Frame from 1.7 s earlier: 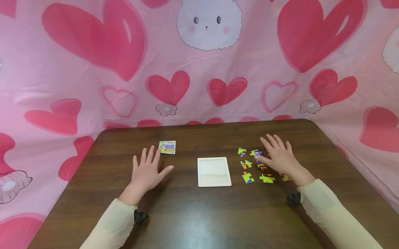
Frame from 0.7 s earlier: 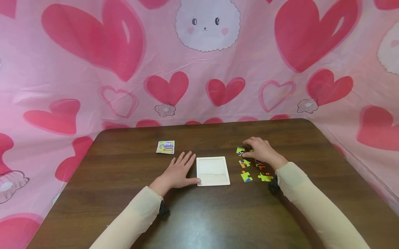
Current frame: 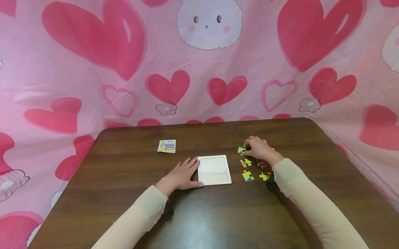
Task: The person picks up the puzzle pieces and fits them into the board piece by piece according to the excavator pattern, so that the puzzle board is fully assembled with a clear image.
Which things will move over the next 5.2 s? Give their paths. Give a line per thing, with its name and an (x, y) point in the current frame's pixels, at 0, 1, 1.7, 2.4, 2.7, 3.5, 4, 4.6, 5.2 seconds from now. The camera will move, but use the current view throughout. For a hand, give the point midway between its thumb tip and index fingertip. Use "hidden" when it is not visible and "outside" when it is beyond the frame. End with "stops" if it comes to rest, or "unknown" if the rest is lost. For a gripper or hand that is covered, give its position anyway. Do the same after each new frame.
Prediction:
green corner puzzle piece with excavator arm joint: (241, 150) (212, 154) (204, 163) stops
right hand: (245, 153) (215, 156) (206, 164) (205, 164) (205, 164) (225, 150) (248, 146) (259, 153) (259, 153)

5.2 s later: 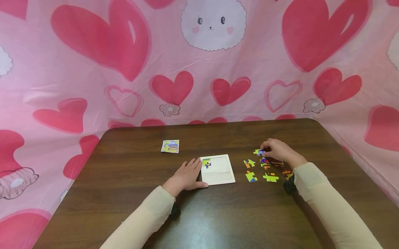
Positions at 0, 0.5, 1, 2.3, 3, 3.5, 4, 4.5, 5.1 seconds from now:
green and purple puzzle piece with cab window: (259, 152) (251, 146) (236, 148) (213, 161) stops
right hand: (263, 154) (255, 148) (240, 151) (215, 164) stops

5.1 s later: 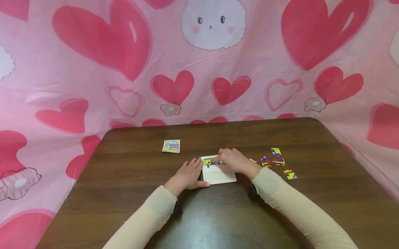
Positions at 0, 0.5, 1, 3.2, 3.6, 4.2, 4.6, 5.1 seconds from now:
green corner puzzle piece with purple cab rear: (276, 151) (276, 151) hidden (257, 144) (241, 147) (226, 158) stops
right hand: (215, 165) (238, 149) (266, 147) (260, 146) (243, 149) (226, 162) (223, 164) (223, 166)

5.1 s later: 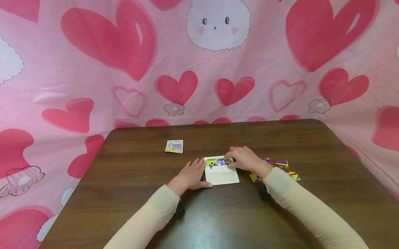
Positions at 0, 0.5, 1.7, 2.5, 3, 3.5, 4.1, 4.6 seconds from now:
green edge puzzle piece with orange patch: hidden hidden (253, 164) (254, 164) (252, 163) (235, 164) (213, 170) (212, 170)
right hand: (226, 166) (226, 166) (254, 165) (257, 167) (256, 165) (239, 166) (217, 173) (215, 173)

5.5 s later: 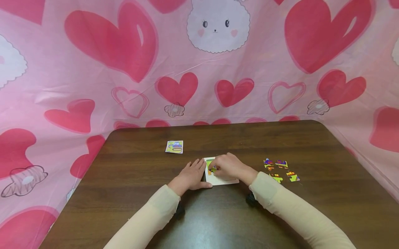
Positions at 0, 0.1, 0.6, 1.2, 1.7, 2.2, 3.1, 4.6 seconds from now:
purple, green and orange center puzzle piece: (269, 164) (269, 164) (269, 164) (269, 164) (269, 164) (268, 164) (269, 165) (232, 161)
right hand: (211, 173) (211, 174) (211, 173) (224, 165) (252, 156) (270, 164) (274, 168) (237, 164)

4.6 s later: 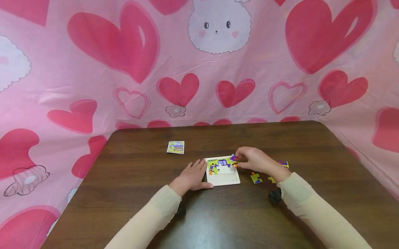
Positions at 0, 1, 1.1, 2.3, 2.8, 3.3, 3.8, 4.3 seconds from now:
purple, green and orange center puzzle piece: (233, 161) (221, 169) stops
right hand: (238, 165) (224, 172) (224, 173) (222, 171) (243, 161) (264, 158) (284, 163) (288, 169)

